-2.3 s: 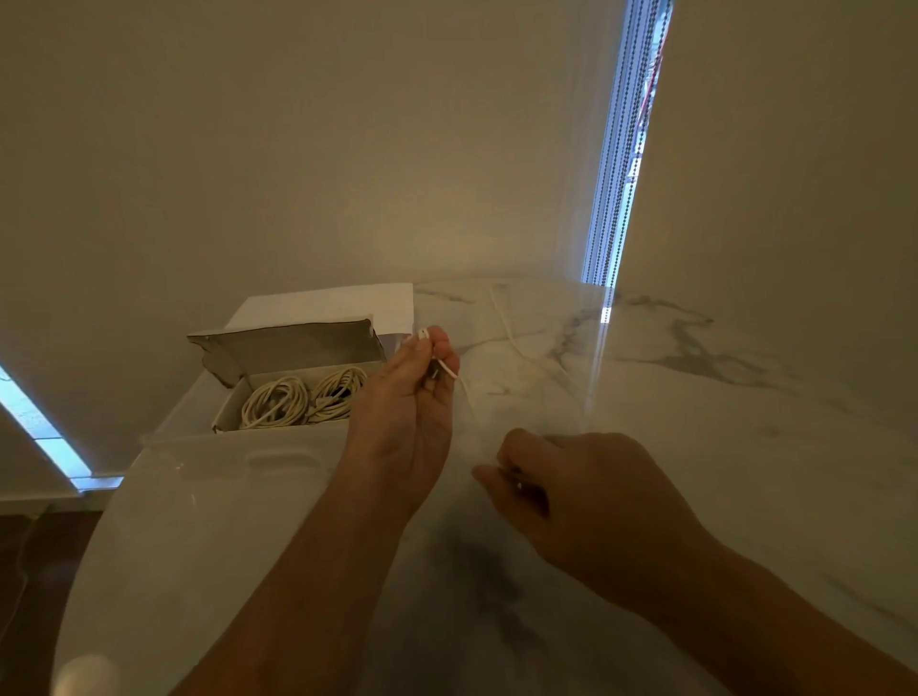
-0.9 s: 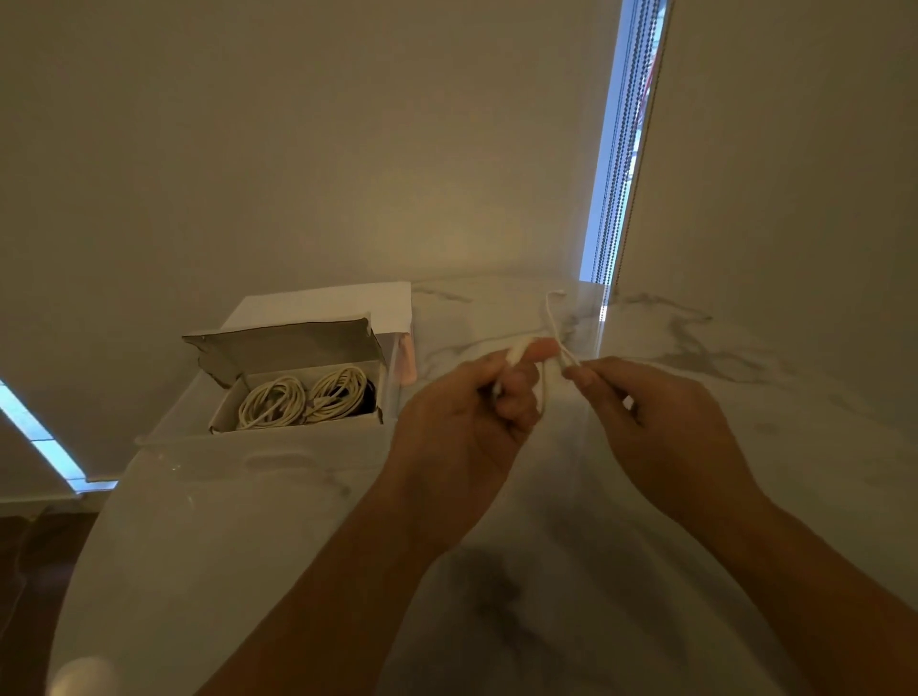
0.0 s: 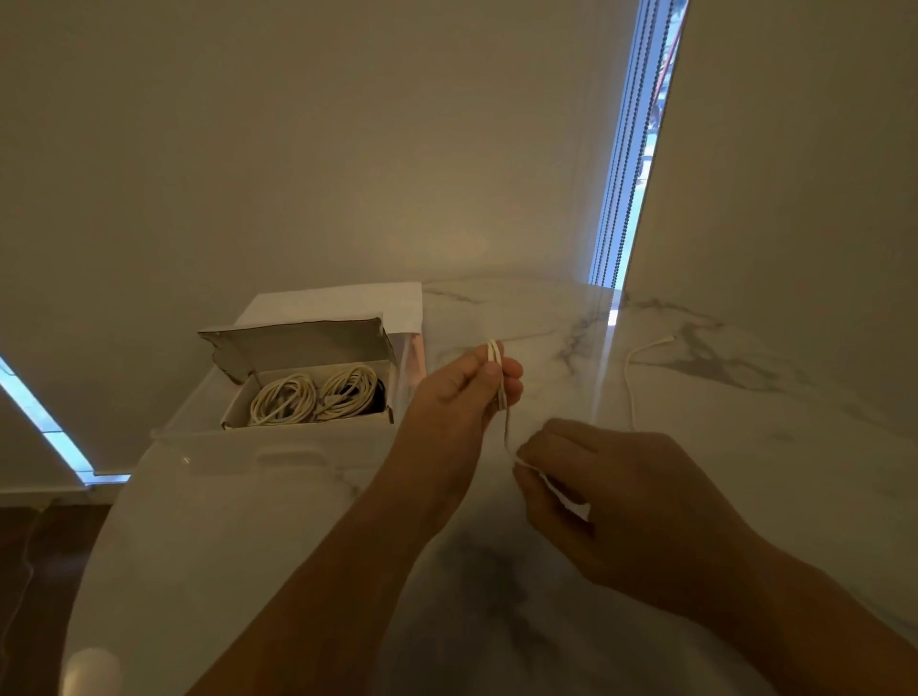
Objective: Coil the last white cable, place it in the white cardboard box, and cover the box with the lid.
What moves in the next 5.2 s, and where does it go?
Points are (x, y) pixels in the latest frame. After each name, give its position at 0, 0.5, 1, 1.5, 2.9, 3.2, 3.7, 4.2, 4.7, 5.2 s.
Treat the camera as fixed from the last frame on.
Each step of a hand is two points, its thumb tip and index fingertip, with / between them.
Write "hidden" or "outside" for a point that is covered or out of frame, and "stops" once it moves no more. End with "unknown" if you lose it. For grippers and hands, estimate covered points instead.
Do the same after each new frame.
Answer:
white cable: (499, 379) (568, 409) (562, 380) (486, 352) (565, 414) (584, 409) (567, 386) (506, 364) (487, 377) (552, 416)
left hand: (490, 366)/(515, 355) (549, 405)/(585, 418) (540, 389)/(587, 387) (469, 348)/(498, 336) (572, 406)/(590, 430) (555, 409)/(610, 414) (551, 390)/(586, 397) (479, 352)/(519, 344) (478, 359)/(495, 342) (541, 405)/(574, 395)
right hand: (523, 474)/(533, 486) (594, 381)/(599, 390) (622, 355)/(604, 357) (549, 428)/(535, 428) (593, 393)/(593, 399) (627, 364)/(610, 364) (624, 368)/(608, 367) (558, 415)/(545, 408) (512, 480)/(525, 498) (568, 403)/(562, 424)

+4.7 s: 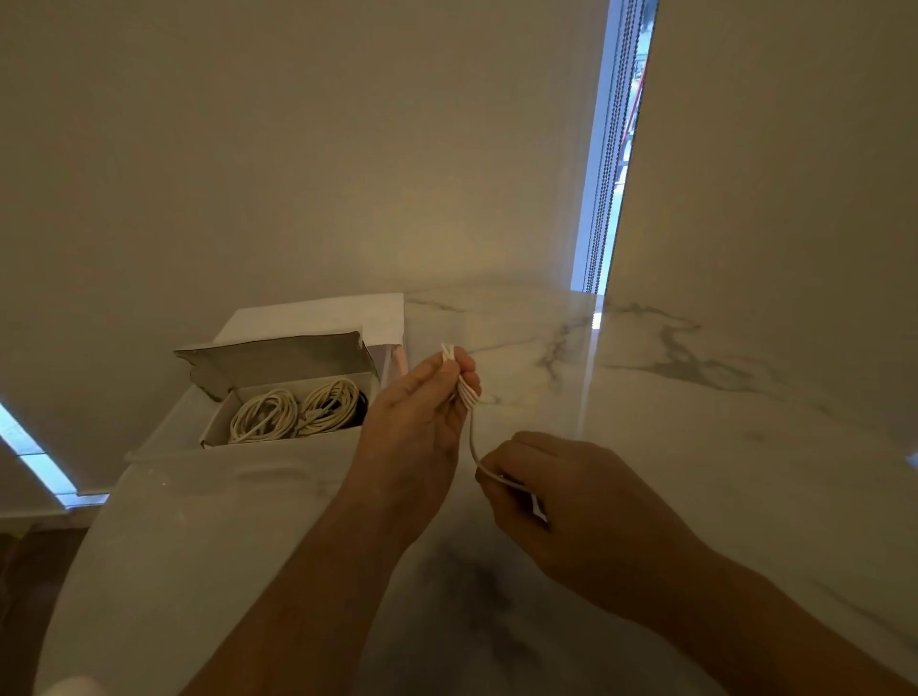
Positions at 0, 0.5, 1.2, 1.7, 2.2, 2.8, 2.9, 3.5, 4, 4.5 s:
white cable: (462, 387) (526, 424) (529, 405) (506, 399) (538, 406) (546, 418) (542, 418) (529, 411) (506, 405) (522, 410)
left hand: (453, 369)/(469, 353) (517, 413)/(549, 402) (518, 406)/(541, 428) (487, 380)/(517, 392) (512, 391)/(543, 410) (517, 398)/(555, 412) (512, 397)/(547, 409) (500, 394)/(527, 400) (477, 388)/(505, 403) (497, 393)/(524, 407)
right hand: (488, 489)/(500, 507) (540, 411)/(536, 432) (576, 398)/(571, 402) (605, 394)/(591, 388) (592, 379)/(586, 371) (558, 403)/(532, 408) (556, 404)/(524, 412) (526, 431)/(519, 397) (580, 388)/(571, 385) (637, 344)/(629, 340)

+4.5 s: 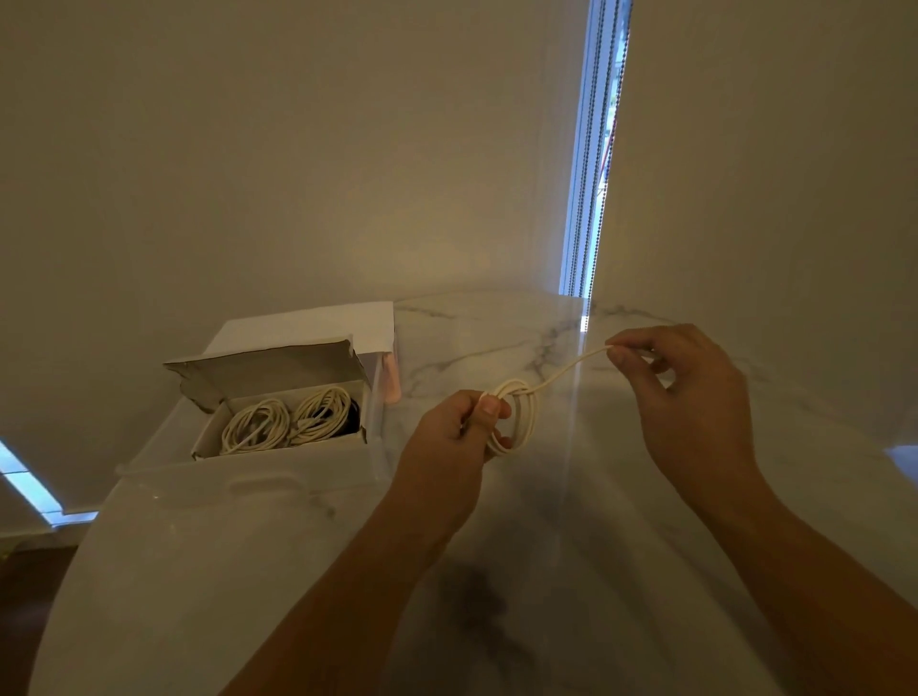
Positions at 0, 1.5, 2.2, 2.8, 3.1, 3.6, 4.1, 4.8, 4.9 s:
white cable: (512, 413) (516, 402) (520, 400) (525, 398) (509, 395) (431, 382) (251, 405) (260, 419) (262, 421)
left hand: (487, 397)/(513, 411) (482, 392)/(516, 395) (489, 389)/(520, 393) (497, 395)/(516, 386) (472, 393)/(495, 382) (393, 377)/(399, 374) (220, 386)/(195, 400) (215, 409)/(224, 405) (215, 416)/(227, 409)
right hand: (621, 346)/(614, 343) (539, 408)/(516, 417) (534, 403)/(536, 441) (543, 397)/(523, 427) (527, 400)/(519, 402) (462, 372)/(460, 389) (279, 393)/(295, 413) (275, 419)/(291, 409) (280, 421)/(291, 409)

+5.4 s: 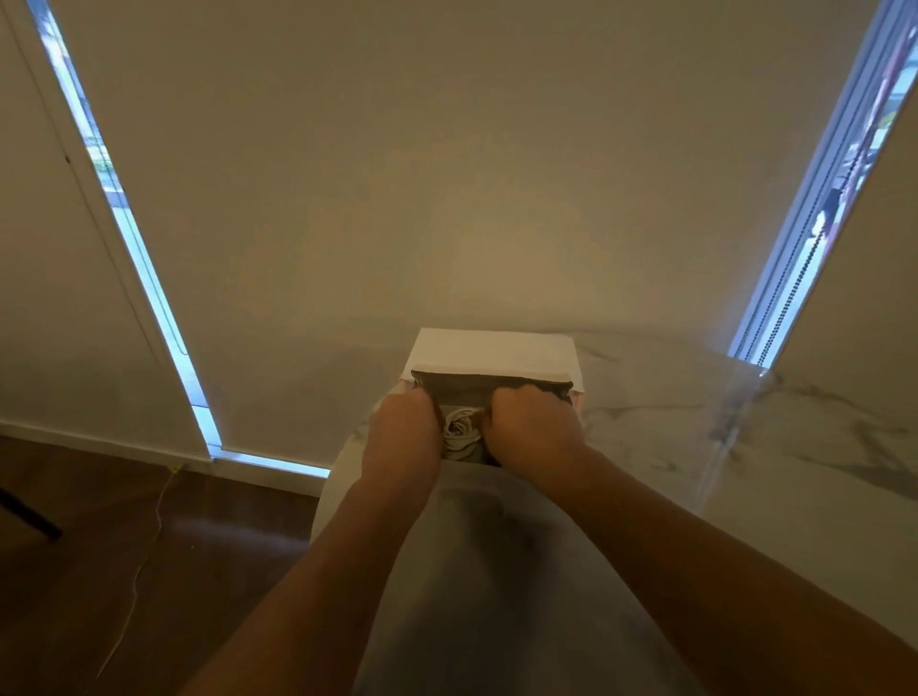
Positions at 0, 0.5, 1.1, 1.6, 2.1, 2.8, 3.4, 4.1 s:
white cardboard box lid: (491, 387) (491, 387) (489, 384) (488, 398) (489, 432) stops
left hand: (430, 416)/(427, 410) (422, 391)/(427, 399) (416, 346)/(420, 368) (427, 377)/(420, 387) (437, 447)/(418, 420) (444, 451)/(425, 419) (432, 451)/(431, 424) (432, 444)/(425, 415)
right hand: (483, 415)/(496, 423) (551, 358)/(565, 391) (552, 351)/(558, 377) (545, 392)/(554, 402) (538, 454)/(549, 430) (533, 454)/(535, 437) (531, 453)/(537, 440) (539, 451)/(544, 426)

